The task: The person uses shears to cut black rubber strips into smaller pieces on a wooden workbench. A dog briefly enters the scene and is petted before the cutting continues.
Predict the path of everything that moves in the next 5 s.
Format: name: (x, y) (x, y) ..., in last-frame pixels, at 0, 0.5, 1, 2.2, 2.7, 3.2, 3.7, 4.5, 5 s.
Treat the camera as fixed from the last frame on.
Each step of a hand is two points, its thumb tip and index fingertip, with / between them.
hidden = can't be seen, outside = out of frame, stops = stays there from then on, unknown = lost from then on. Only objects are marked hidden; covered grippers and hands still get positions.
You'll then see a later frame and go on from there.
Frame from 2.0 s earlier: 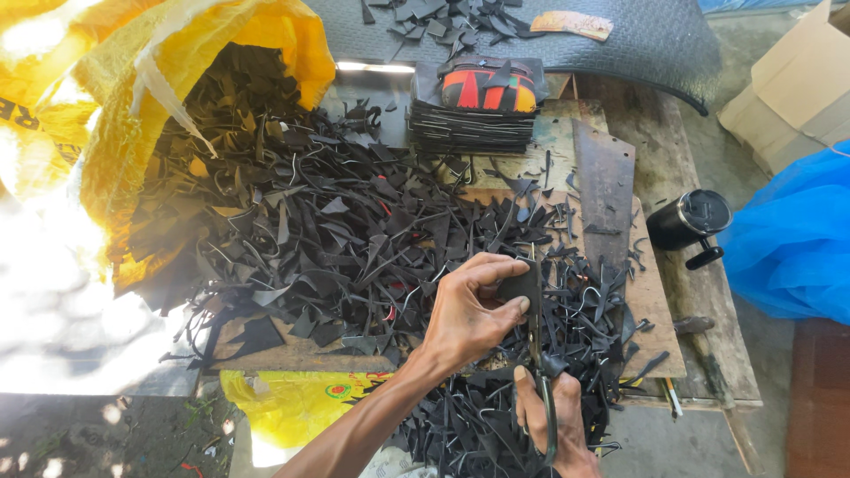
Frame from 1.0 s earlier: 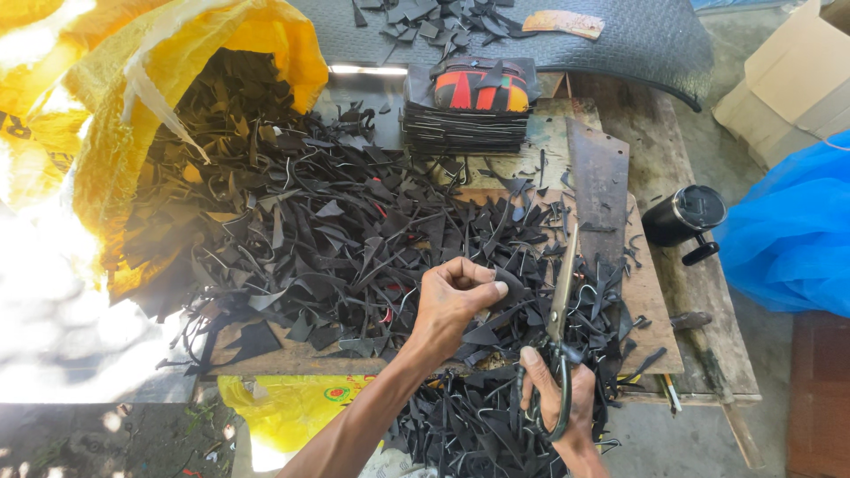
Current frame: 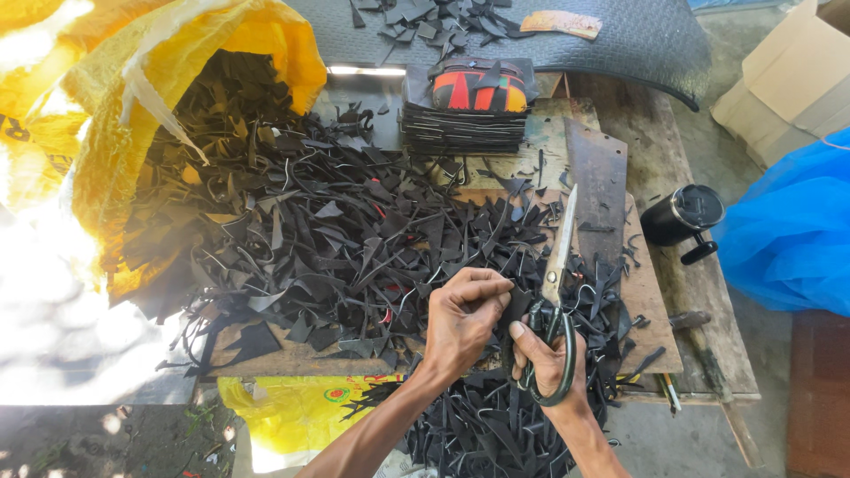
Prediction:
large metal shears with dark handles: (552, 295) (553, 294) (549, 297) (513, 319) (514, 323) (513, 324) (513, 326) (557, 349) (548, 345)
small black rubber piece: (515, 303) (514, 301) (514, 303) (494, 239) (494, 242) (493, 244) (490, 247) hidden hidden
left hand: (504, 299)/(510, 285) (502, 293)/(494, 289) (504, 309)/(508, 287) (495, 256)/(495, 215) (497, 259)/(497, 218) (495, 258)/(491, 229) (489, 264)/(491, 226) (436, 170)/(403, 130) (448, 251)/(443, 237)
right hand: (516, 328)/(517, 328) (521, 327)/(521, 329) (515, 329)/(517, 330) (485, 362)/(494, 343) (479, 360)/(496, 354) (491, 348)/(498, 356) (487, 353)/(497, 361) (540, 379)/(550, 394) (532, 379)/(543, 395)

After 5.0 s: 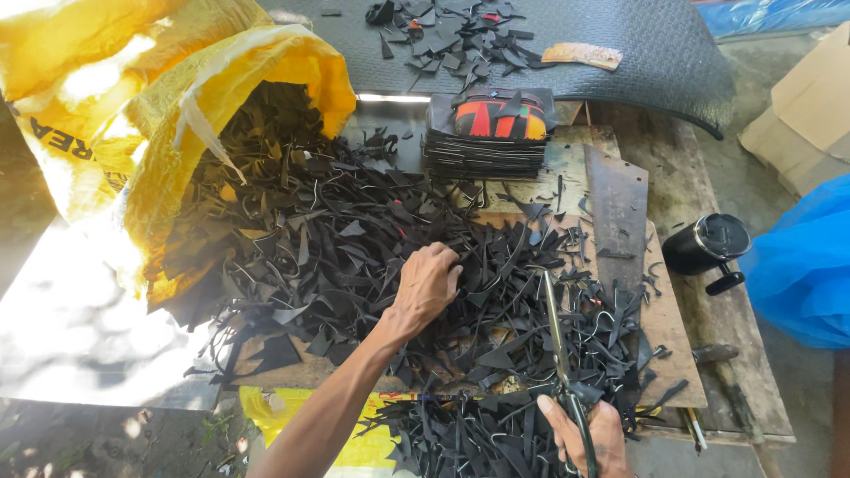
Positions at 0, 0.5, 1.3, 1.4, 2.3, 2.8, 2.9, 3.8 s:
large metal shears with dark handles: (560, 369) (568, 301) (549, 300) (563, 303) (530, 362) (535, 366) (535, 366) (560, 431)
narrow black rubber strip: hidden (510, 304) (517, 317) (516, 303) (509, 291) (518, 300) (519, 300) (553, 352)
left hand: (462, 271)/(457, 257) (513, 281)/(507, 284) (514, 323)/(520, 301) (503, 302)/(506, 285) (504, 298)/(504, 270) (514, 308)/(513, 287) (515, 308)/(513, 287) (552, 367)/(551, 342)
right hand: (544, 403)/(555, 420) (540, 336)/(534, 343) (535, 335)/(527, 349) (533, 341)/(532, 342) (504, 400)/(516, 388) (514, 395)/(519, 396) (514, 396)/(520, 399) (539, 459)/(540, 477)

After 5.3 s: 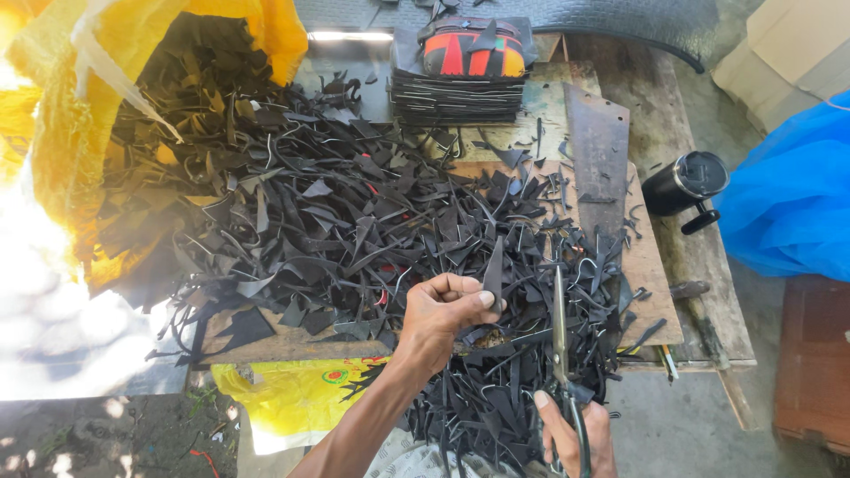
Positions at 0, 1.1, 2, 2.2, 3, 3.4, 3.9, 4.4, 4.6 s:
large metal shears with dark handles: (560, 366) (571, 357) (553, 347) (550, 348) (536, 365) (536, 368) (548, 362) stops
triangular black rubber piece: hidden hidden (493, 262) (490, 257) (493, 266) (499, 277) (470, 262) (466, 259) hidden
left hand: (486, 297)/(478, 287) (422, 170)/(416, 159) (476, 279)/(486, 267) (485, 276)/(484, 260) (487, 274)/(484, 244) (490, 283)/(489, 253) (463, 262)/(465, 249) (462, 263)/(461, 251) (464, 295)/(459, 290)
right hand: (541, 400)/(548, 421) (545, 388)/(548, 402) (531, 386)/(535, 400) (525, 388)/(531, 399) (519, 407)/(529, 403) (531, 404)/(535, 413) (533, 397)/(542, 412) (526, 397)/(533, 408) (529, 400)/(533, 407)

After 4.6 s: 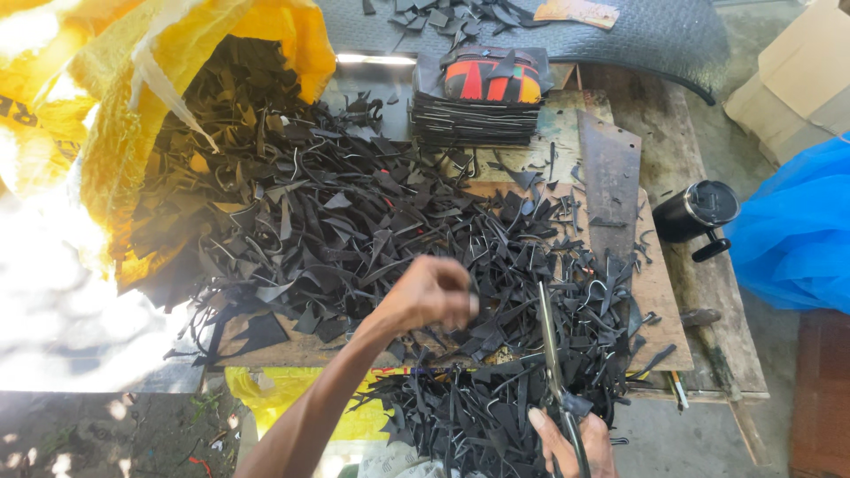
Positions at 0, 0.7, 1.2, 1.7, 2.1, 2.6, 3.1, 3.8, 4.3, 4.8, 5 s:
large metal shears with dark handles: (554, 380) (551, 380) (561, 372) (595, 373) (596, 369) (605, 364) (591, 367) (552, 363) (550, 365) (538, 360) (537, 359)
broad pointed black rubber piece: hidden hidden hidden hidden hidden hidden (538, 284) (502, 274) (494, 278) (505, 271) (511, 271)
bunch of black rubber scraps: hidden (484, 279) (525, 251) (525, 298) (525, 298) (543, 298) hidden hidden hidden hidden hidden
left hand: (476, 307)/(470, 302) (511, 329)/(511, 237) (514, 275)/(506, 250) (432, 251)/(423, 213) (492, 329)/(494, 305) (550, 270)/(551, 251) (525, 271)/(529, 264) (502, 289)/(490, 250) (500, 281)/(500, 259) (504, 278)/(500, 252) (507, 287)/(507, 255)
right hand: (536, 415)/(539, 423) (533, 413)/(543, 423) (541, 408)/(549, 416) (572, 408)/(576, 415) (573, 400)/(576, 410) (579, 397)/(577, 406) (565, 396)/(567, 403) (527, 399)/(530, 400) (526, 395)/(532, 397) (509, 413)/(519, 385) (508, 410)/(518, 382)

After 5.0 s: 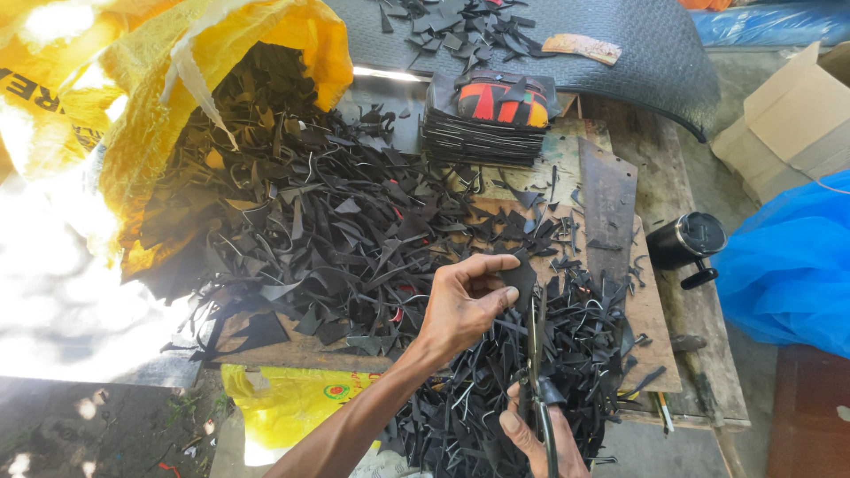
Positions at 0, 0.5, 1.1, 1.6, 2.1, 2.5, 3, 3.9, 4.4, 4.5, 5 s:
broad pointed black rubber piece: (519, 280) (520, 280) (520, 282) (519, 281) (520, 282) (523, 282) (522, 284) (520, 287) (538, 303) (537, 304) (533, 308)
left hand: (515, 295)/(516, 265) (517, 297)/(518, 263) (517, 299)/(517, 264) (517, 298)/(517, 264) (518, 298)/(516, 263) (520, 299)/(518, 264) (522, 301)/(520, 267) (516, 301)/(518, 273) (533, 325)/(540, 289) (534, 327)/(540, 289) (532, 330)/(537, 296)
right hand: (507, 418)/(515, 392) (502, 409)/(512, 392) (508, 400)/(510, 405) (503, 412)/(508, 408) (507, 442)/(504, 410) (508, 400)/(512, 411) (517, 406)/(517, 415) (515, 406)/(517, 424) (523, 388)/(524, 390) (523, 389)/(524, 394) (525, 398)/(525, 424)

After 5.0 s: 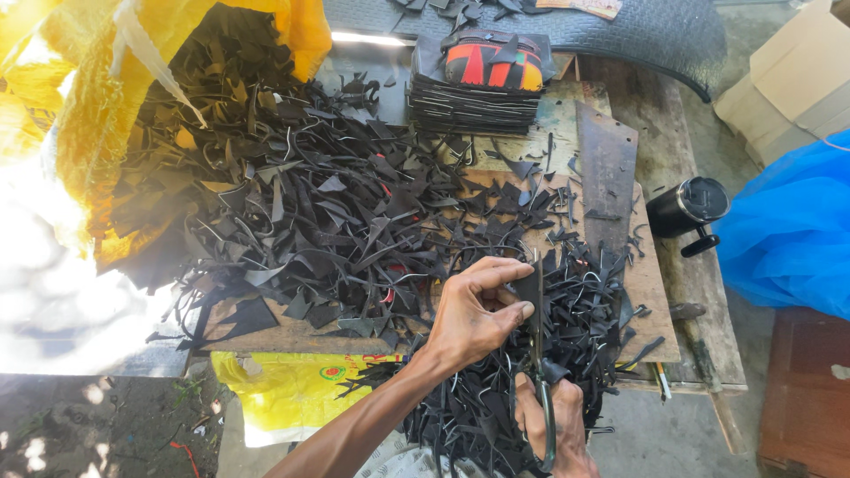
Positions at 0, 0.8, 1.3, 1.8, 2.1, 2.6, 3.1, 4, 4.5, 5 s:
large metal shears with dark handles: (538, 353) (579, 357) (588, 353) (620, 361) (626, 382) (611, 377) (597, 369) (576, 336) (530, 369) (522, 369)
angular black rubber piece: hidden hidden hidden hidden hidden hidden (506, 357) (500, 309) (493, 289) (500, 291)
bunch of black rubber scraps: hidden (525, 305) (517, 303) (520, 280) (530, 301) (530, 301) (530, 301) hidden hidden hidden
left hand: (526, 309)/(532, 274) (475, 258)/(490, 240) (520, 349)/(525, 290) (524, 288)/(518, 293) (431, 300)/(421, 262) (479, 337)/(466, 328) (487, 351)/(475, 350) (487, 314)/(483, 287) (486, 302)/(491, 277) (503, 306)/(505, 273)
right hand: (521, 376)/(521, 402) (557, 382)/(557, 406) (564, 376)/(563, 402) (586, 378)/(583, 409) (591, 401)/(590, 429) (580, 396)/(582, 424) (568, 392)/(571, 419) (538, 363)/(539, 385) (504, 401)/(509, 411) (492, 421)/(505, 395)

